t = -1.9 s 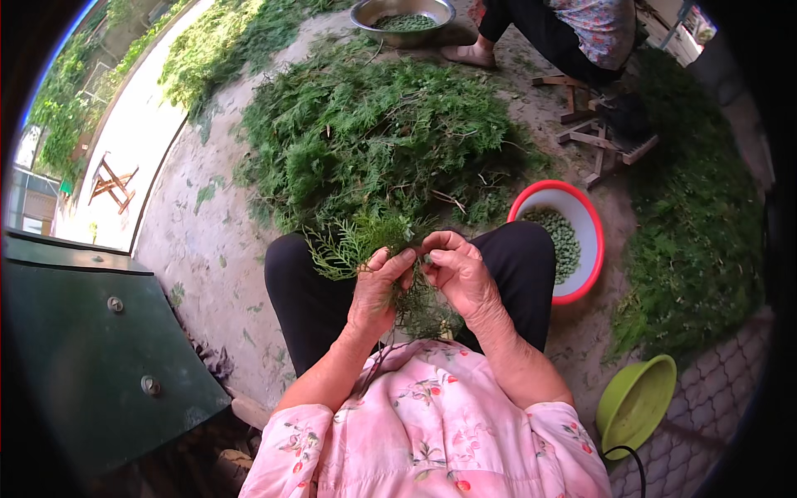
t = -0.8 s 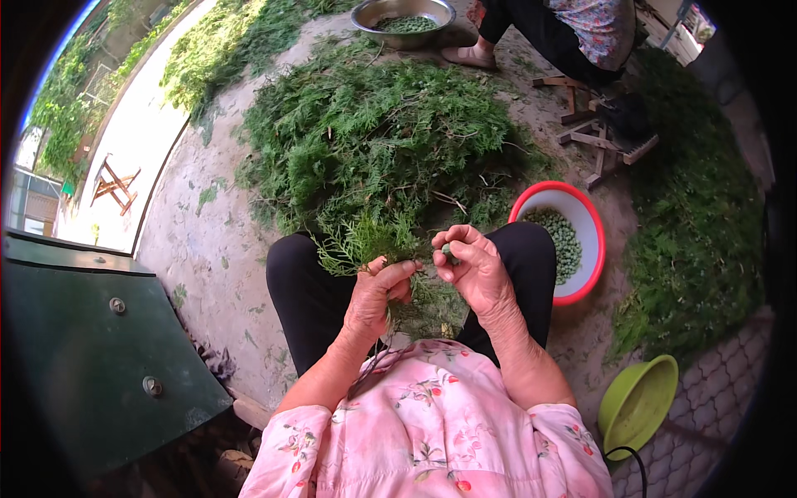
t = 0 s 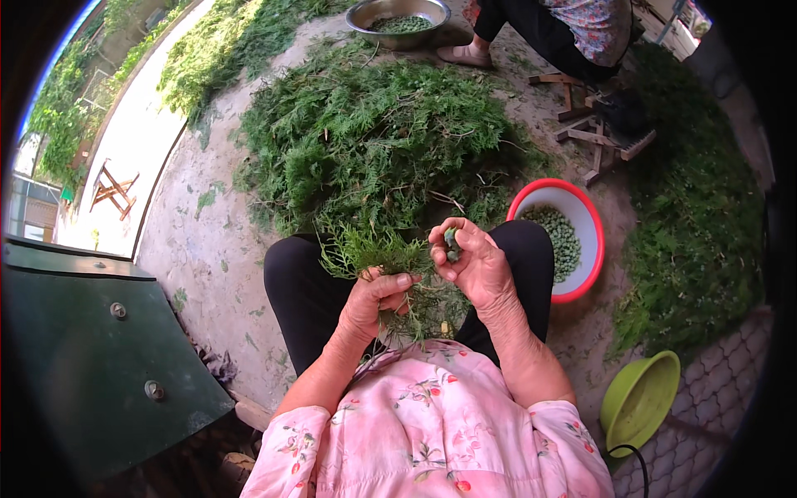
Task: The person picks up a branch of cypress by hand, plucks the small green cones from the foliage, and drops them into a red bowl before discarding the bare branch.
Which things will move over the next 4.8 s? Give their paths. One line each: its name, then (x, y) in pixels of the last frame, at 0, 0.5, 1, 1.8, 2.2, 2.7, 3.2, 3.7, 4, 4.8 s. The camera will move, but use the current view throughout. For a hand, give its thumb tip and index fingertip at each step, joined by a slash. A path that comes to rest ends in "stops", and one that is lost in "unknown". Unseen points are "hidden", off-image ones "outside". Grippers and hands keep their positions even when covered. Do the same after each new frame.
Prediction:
sparse cypress branch: (391, 264) (392, 264) (364, 262) (359, 232) (356, 231) (389, 230) (390, 235) (374, 254) (380, 254) (408, 273)
few small green cones: (451, 244) (465, 248) (590, 246) hidden hidden hidden hidden hidden hidden hidden
left hand: (405, 274)/(413, 278) (417, 277)/(420, 278) (323, 230)/(339, 231) (284, 197)/(300, 189) (273, 194)/(290, 187) (282, 211)/(258, 211) (352, 200)/(347, 202) (350, 197)/(351, 196) (358, 212)/(363, 214) (389, 233)/(392, 237)
right hand: (461, 223)/(446, 227) (445, 231)/(442, 235) (595, 227)/(597, 224) (435, 304)/(427, 300) (373, 295)/(363, 270) (412, 274)/(407, 247) (416, 281)/(407, 254) (416, 301)/(401, 281) (446, 277)/(430, 261) (534, 206)/(541, 196)

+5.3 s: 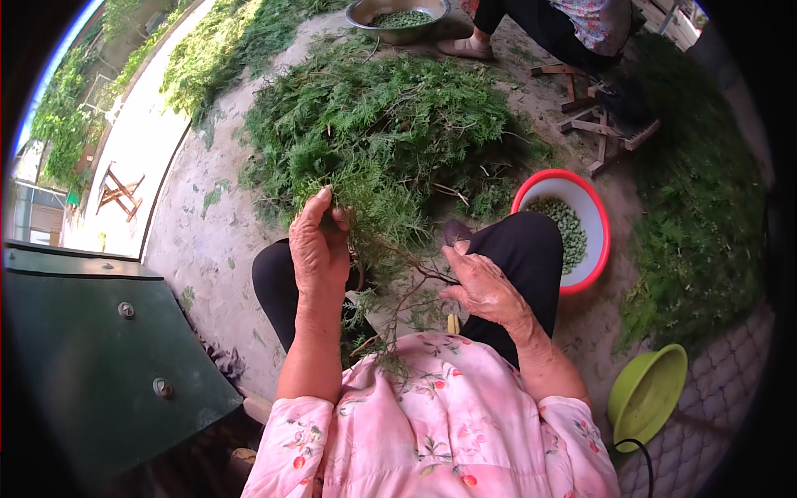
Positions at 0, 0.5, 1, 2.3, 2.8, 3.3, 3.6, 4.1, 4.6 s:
sparse cypress branch: (389, 251) (358, 189) (373, 140) (342, 175) (372, 203) (222, 148) hidden hidden hidden
left hand: (323, 193)/(322, 198) (280, 177)/(276, 176) (266, 157)/(272, 152) (315, 179)/(333, 166) (266, 172)/(259, 172) (241, 190)/(236, 193) (239, 191)/(238, 193) (248, 166)/(251, 166) (255, 146)/(262, 146)
right hand: (447, 293)/(449, 255) (454, 232)/(447, 230) (448, 177)/(440, 182) (397, 200)/(389, 204) (452, 201)/(456, 208) (251, 106)/(267, 105) (219, 133)/(218, 121) (431, 225)/(432, 222) (432, 204)/(429, 199)

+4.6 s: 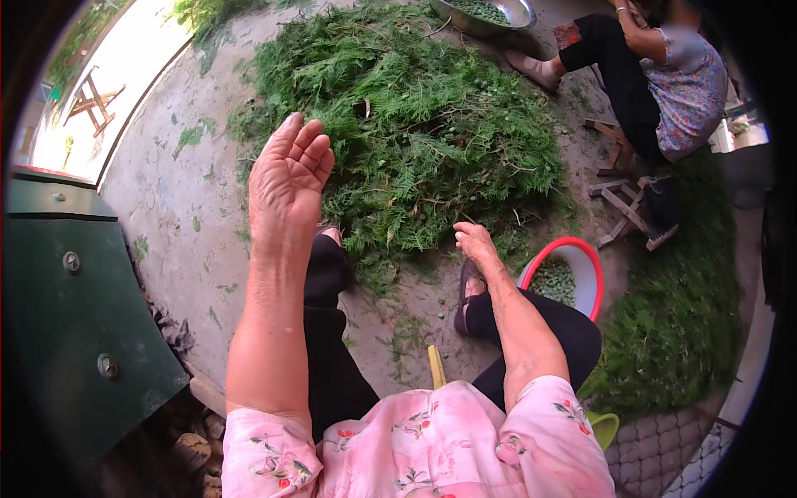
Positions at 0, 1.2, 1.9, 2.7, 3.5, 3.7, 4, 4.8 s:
leafy cypress branch with cones: (436, 189) (446, 109) (452, 61) (424, 65) (475, 83) (480, 87) (498, 98) (496, 102)
left hand: (290, 118)/(297, 120) (310, 129)/(315, 123) (437, 99)/(468, 109) (458, 147)/(450, 126) (470, 148)/(463, 138) (470, 153)/(469, 154) (485, 169)/(485, 170) (487, 157)/(474, 170)
right hand: (457, 234)/(454, 226) (509, 167)/(498, 182) (479, 167)/(456, 184) (545, 150)/(547, 138) (532, 162)/(528, 150) (563, 154)/(558, 136) (519, 147)/(523, 122) (523, 146)/(521, 128)

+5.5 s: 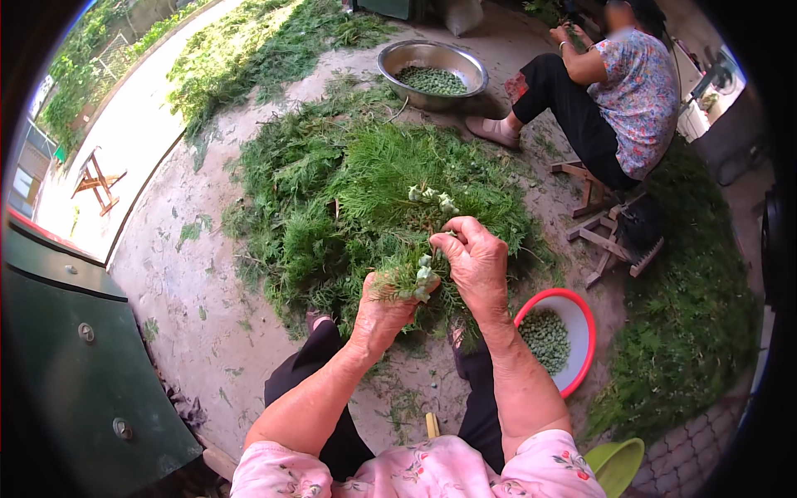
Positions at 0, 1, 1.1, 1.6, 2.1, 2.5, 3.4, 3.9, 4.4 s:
leafy cypress branch with cones: (417, 222) (415, 221) (423, 224) (412, 223) (406, 228) (412, 227) (416, 232) (426, 235) (425, 238)
handful of small green cones: hidden hidden hidden hidden (473, 254) (464, 257) (442, 262) (471, 267) (466, 247)
left hand: (436, 281)/(426, 288) (423, 268)/(413, 275) (424, 271)/(414, 278) (420, 263)/(411, 273) (417, 261)/(407, 270) (423, 268)/(412, 270) (429, 270)/(421, 286) (433, 276)/(427, 291) (435, 276)/(430, 289)
right hand: (433, 237)/(448, 226) (456, 223)/(461, 227) (486, 209)/(480, 220) (455, 226)/(448, 241) (483, 214)/(472, 223) (435, 240)/(438, 238) (419, 265)/(426, 258) (460, 233)/(453, 230) (445, 239)/(454, 226)

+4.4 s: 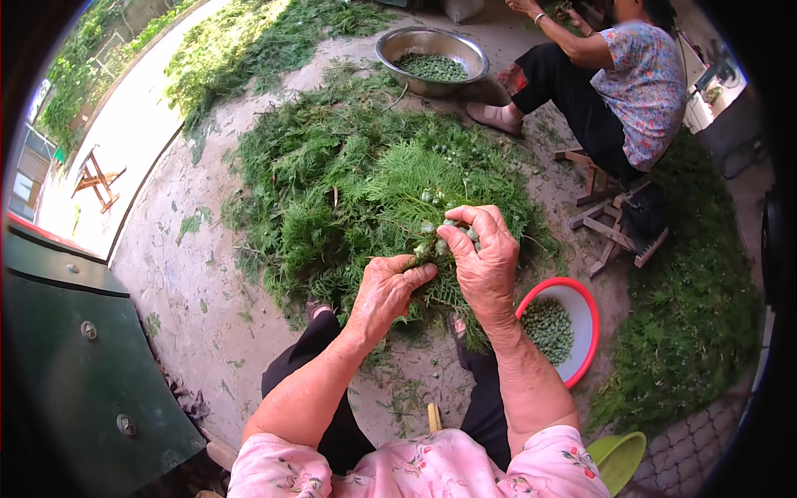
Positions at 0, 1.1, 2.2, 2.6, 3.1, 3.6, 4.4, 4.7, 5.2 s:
leafy cypress branch with cones: (426, 227) (436, 235) (435, 240) (423, 231) (426, 225) (446, 252) (441, 251) (429, 252) (434, 250)
handful of small green cones: (468, 237) (463, 260) (462, 263) (449, 271) (465, 260) (473, 264) (475, 264) (467, 257) (454, 270)
left hand: (436, 267)/(432, 279) (433, 277)/(430, 288) (436, 268)/(434, 253) (437, 271)/(430, 244) (428, 261)/(425, 249) (443, 278)/(443, 272) (433, 266)/(431, 281) (429, 261)/(423, 276) (432, 268)/(421, 277)
right hand: (446, 228)/(456, 215) (446, 226)/(438, 225) (462, 222)/(438, 229) (437, 236)/(427, 251) (460, 224)/(442, 229) (446, 247)/(439, 247) (463, 233)/(455, 231) (443, 253)/(436, 249) (441, 244)/(434, 250)

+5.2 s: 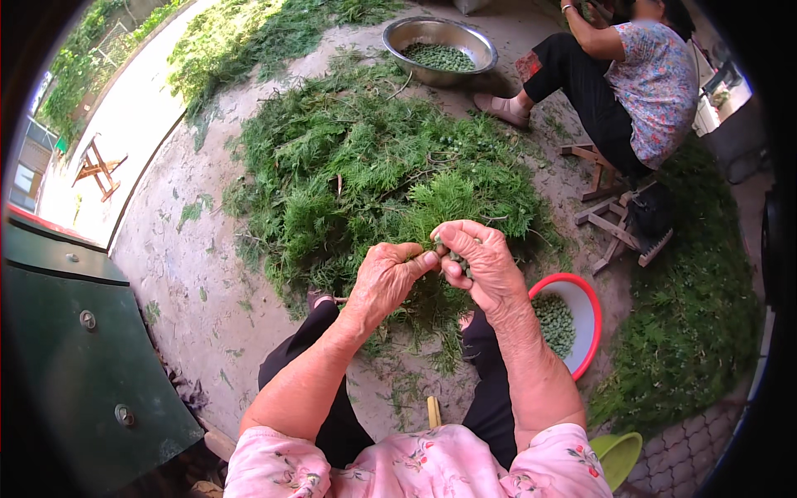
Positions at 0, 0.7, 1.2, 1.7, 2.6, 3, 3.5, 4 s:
leafy cypress branch with cones: (436, 239) (422, 222) (418, 226) (403, 213) (427, 225) (436, 223) (412, 235) (371, 220)
handful of small green cones: (457, 260) (458, 259) (523, 236) (590, 338) hidden hidden hidden hidden
left hand: (434, 257)/(422, 267) (432, 245)/(425, 231) (393, 220)/(392, 223) (367, 217)/(372, 227) (405, 251)/(407, 257) (374, 235)/(372, 220) (407, 230)/(414, 228) (389, 222)/(387, 220)
right hand: (443, 232)/(436, 239) (448, 225)/(440, 233) (528, 206)/(516, 209) (585, 321)/(587, 317) (437, 246)/(431, 237) (446, 253)/(443, 242) (419, 267)/(416, 254) (435, 250)/(437, 233)

